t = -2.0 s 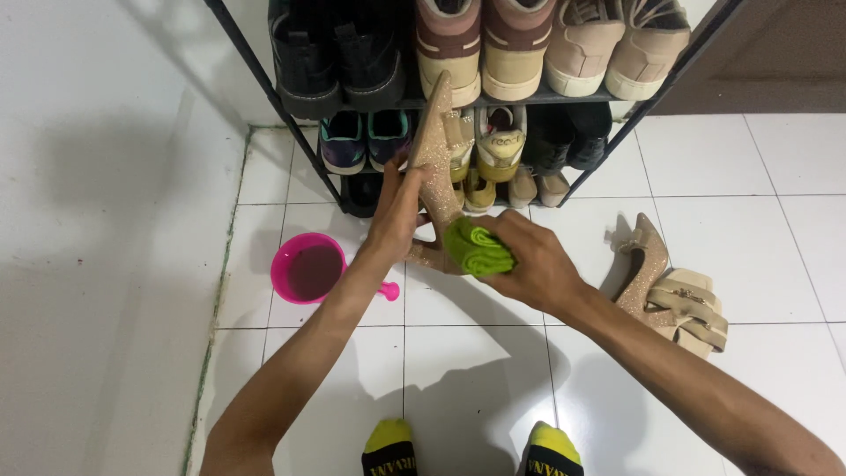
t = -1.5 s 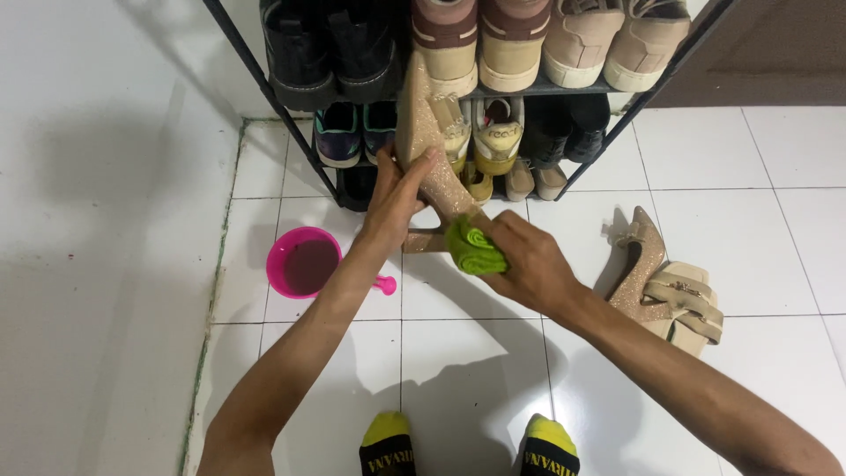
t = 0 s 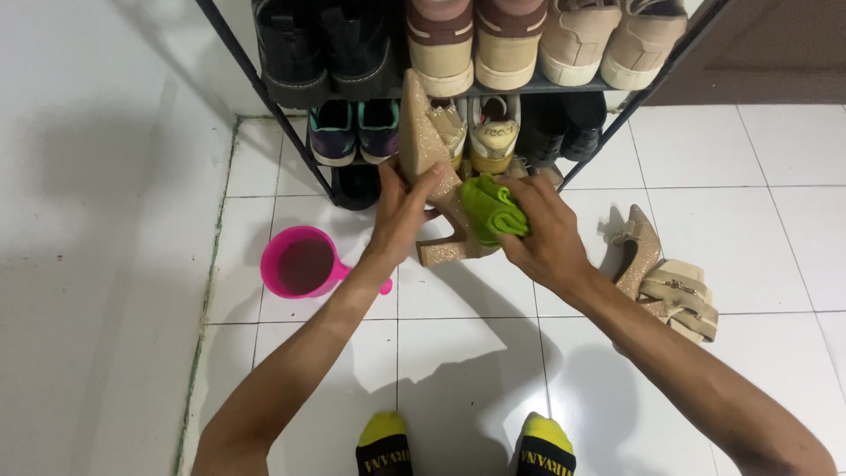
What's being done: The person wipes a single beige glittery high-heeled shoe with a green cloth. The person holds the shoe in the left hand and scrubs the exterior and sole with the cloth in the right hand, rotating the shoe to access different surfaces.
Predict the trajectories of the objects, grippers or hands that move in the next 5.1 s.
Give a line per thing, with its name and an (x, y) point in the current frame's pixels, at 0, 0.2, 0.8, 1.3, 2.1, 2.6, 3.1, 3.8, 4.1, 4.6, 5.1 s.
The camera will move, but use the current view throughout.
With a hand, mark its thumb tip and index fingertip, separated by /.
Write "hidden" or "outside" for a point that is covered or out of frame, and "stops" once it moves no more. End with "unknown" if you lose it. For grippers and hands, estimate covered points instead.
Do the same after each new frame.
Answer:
beige glittery high-heeled shoe: (435, 172) (428, 165) (418, 162) (428, 170) (458, 206) (472, 214) (471, 210) (477, 218) (470, 227) (467, 230) (437, 192)
green cloth: (493, 210) (500, 215) (497, 226) (482, 232) (474, 247) (472, 233) (465, 231) (461, 208) (481, 173) (475, 189) (483, 237)
left hand: (455, 158)/(412, 146) (433, 148)/(395, 143) (407, 136)/(378, 142) (427, 149)/(396, 149) (449, 179)/(435, 170) (472, 285)/(445, 170) (466, 200)/(461, 175) (479, 254)/(481, 207) (490, 260)/(462, 175) (493, 259)/(466, 185) (465, 195)/(413, 139)
right hand: (499, 218)/(499, 180) (507, 221)/(503, 186) (499, 236)/(499, 204) (485, 240)/(483, 208) (474, 264)/(475, 225) (471, 244)/(473, 203) (464, 240)/(461, 198) (470, 224)/(463, 182) (487, 193)/(489, 144) (479, 204)/(477, 161) (487, 245)/(488, 210)

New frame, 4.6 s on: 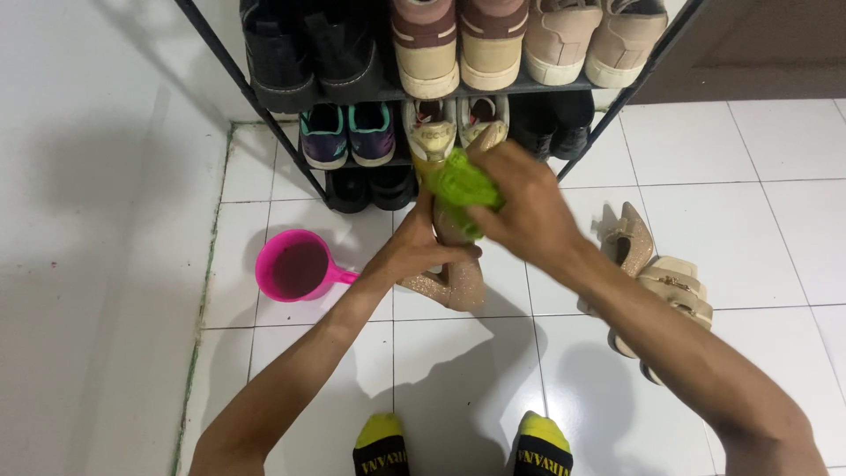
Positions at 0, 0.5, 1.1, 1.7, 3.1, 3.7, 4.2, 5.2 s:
beige glittery high-heeled shoe: (457, 230) (427, 192) (409, 183) (388, 178) (392, 165) (389, 162) (395, 162) (438, 171)
green cloth: (463, 189) (472, 236) (470, 251) (497, 230) (520, 189) (506, 201) (510, 195) (513, 192)
left hand: (483, 258)/(456, 186) (454, 195)/(402, 141) (433, 179)/(366, 153) (409, 161)/(353, 153) (393, 141)/(351, 147) (382, 126)/(340, 138) (385, 138)/(351, 147) (406, 133)/(401, 125)
right hand: (467, 203)/(464, 161) (477, 244)/(476, 209) (475, 261)/(473, 234) (502, 244)/(508, 207) (524, 200)/(537, 173) (508, 209)/(533, 181) (511, 199)/(527, 184) (515, 190)/(527, 167)

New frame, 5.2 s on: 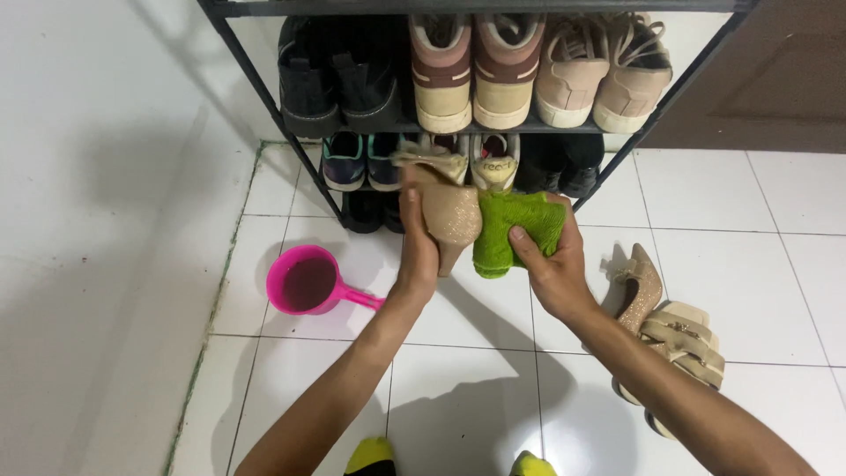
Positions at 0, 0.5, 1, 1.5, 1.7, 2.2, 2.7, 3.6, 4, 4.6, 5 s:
beige glittery high-heeled shoe: (443, 204) (457, 222) (449, 236) (426, 234) (437, 239) (430, 229) (436, 226) (432, 231) (432, 233) (433, 235) (430, 228)
green cloth: (516, 229) (534, 210) (516, 217) (488, 247) (494, 220) (490, 239) (502, 223) (505, 226) (483, 246) (489, 225) (472, 245)
left hand: (413, 166)/(412, 158) (415, 224)/(440, 201) (439, 232)/(462, 205) (404, 199)/(425, 206) (416, 194)/(437, 196) (410, 177)/(443, 184) (432, 204)/(431, 207) (448, 211)/(446, 203) (440, 197)/(443, 184) (443, 199)/(447, 192) (437, 196)/(438, 189)
right hand: (518, 228)/(531, 206) (535, 205)/(543, 179) (507, 218)/(517, 189) (468, 265)/(488, 220) (486, 238)/(511, 190) (476, 256)/(493, 207) (498, 228)/(501, 197) (506, 232)/(508, 202) (483, 252)/(496, 224) (482, 231)/(505, 201) (472, 251)/(483, 219)

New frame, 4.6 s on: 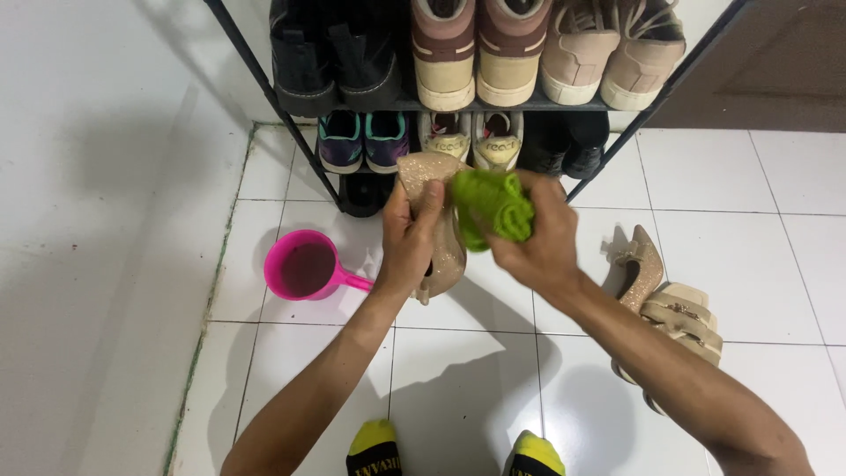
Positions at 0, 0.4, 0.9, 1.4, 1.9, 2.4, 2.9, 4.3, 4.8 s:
green cloth: (492, 206) (474, 227) (470, 224) (469, 217) (487, 203) (492, 196) (490, 203) (510, 206) (507, 204)
left hand: (445, 180)/(449, 172) (438, 176)/(440, 169) (434, 170)/(438, 163) (426, 179)/(426, 163) (434, 178)/(431, 158) (437, 177)/(440, 162) (408, 175)/(408, 159) (438, 170)/(407, 171) (442, 170)/(411, 170)
right hand: (485, 213)/(508, 181) (474, 233)/(486, 200) (471, 235)/(482, 201) (470, 222)/(483, 196) (484, 211)/(500, 184) (483, 200)/(502, 173) (489, 215)/(497, 184) (511, 213)/(513, 185) (514, 210)/(514, 180)

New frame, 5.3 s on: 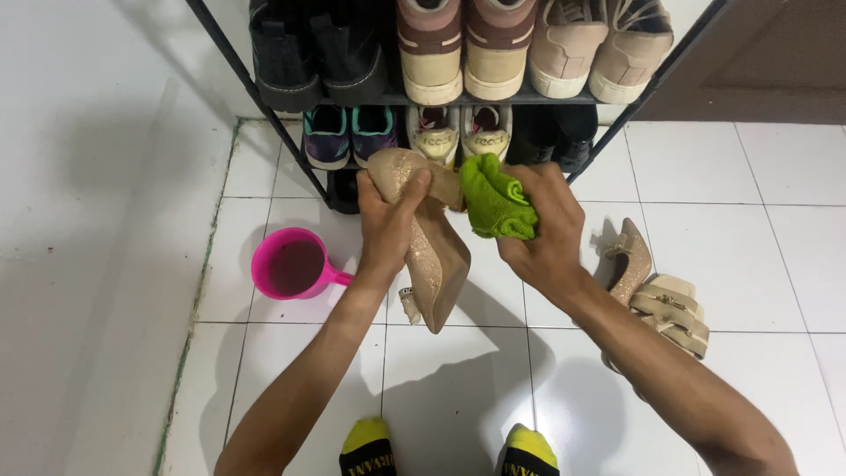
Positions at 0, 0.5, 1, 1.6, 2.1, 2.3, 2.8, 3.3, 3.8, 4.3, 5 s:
beige glittery high-heeled shoe: (428, 231) (428, 231) (426, 227) (421, 225) (424, 228) (423, 228) (415, 224) (408, 198) (411, 193) (414, 196) (412, 217)
green cloth: (497, 198) (495, 204) (487, 216) (495, 218) (503, 209) (509, 199) (501, 212) (518, 214) (519, 211) (520, 201) (487, 227)
left hand: (438, 168)/(404, 167) (437, 167)/(403, 167) (424, 157)/(395, 160) (422, 169)/(401, 157) (428, 176)/(403, 161) (437, 182)/(409, 164) (431, 181)/(400, 163) (435, 192)/(377, 157) (457, 201)/(388, 170) (457, 207)/(389, 181) (427, 171)/(377, 159)
right hand: (504, 202)/(504, 173) (500, 206)/(502, 176) (493, 218)/(494, 192) (481, 229)/(499, 186) (491, 217)/(511, 179) (493, 207)/(516, 172) (490, 219)/(508, 187) (499, 215)/(525, 186) (504, 207)/(529, 185) (502, 196)/(529, 178) (493, 234)/(494, 213)

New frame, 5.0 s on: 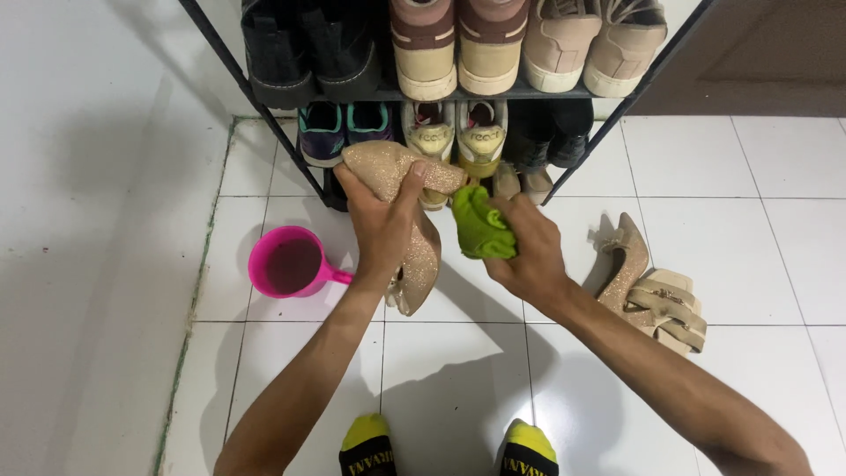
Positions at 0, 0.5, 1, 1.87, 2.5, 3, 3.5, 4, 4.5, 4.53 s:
beige glittery high-heeled shoe: (407, 214) (406, 216) (408, 217) (416, 225) (423, 233) (432, 243) (426, 241) (406, 222) stops
green cloth: (482, 223) (477, 226) (485, 216) (489, 225) (491, 219) (449, 253) (469, 250) (524, 221) (488, 221) (488, 222)
left hand: (422, 168)/(372, 156) (421, 168)/(374, 158) (430, 169)/(374, 153) (424, 168)/(384, 163) (426, 167)/(396, 167) (432, 164)/(411, 168) (427, 165)/(407, 165) (374, 164)/(358, 165) (350, 172)/(342, 173) (351, 172)/(341, 173)
right hand: (489, 230)/(490, 209) (483, 235)/(479, 211) (490, 224)/(489, 195) (489, 231)/(490, 205) (496, 228)/(493, 200) (463, 245)/(447, 236) (478, 251)/(461, 231) (527, 207)/(518, 195) (494, 209)/(477, 193) (492, 209)/(476, 192)

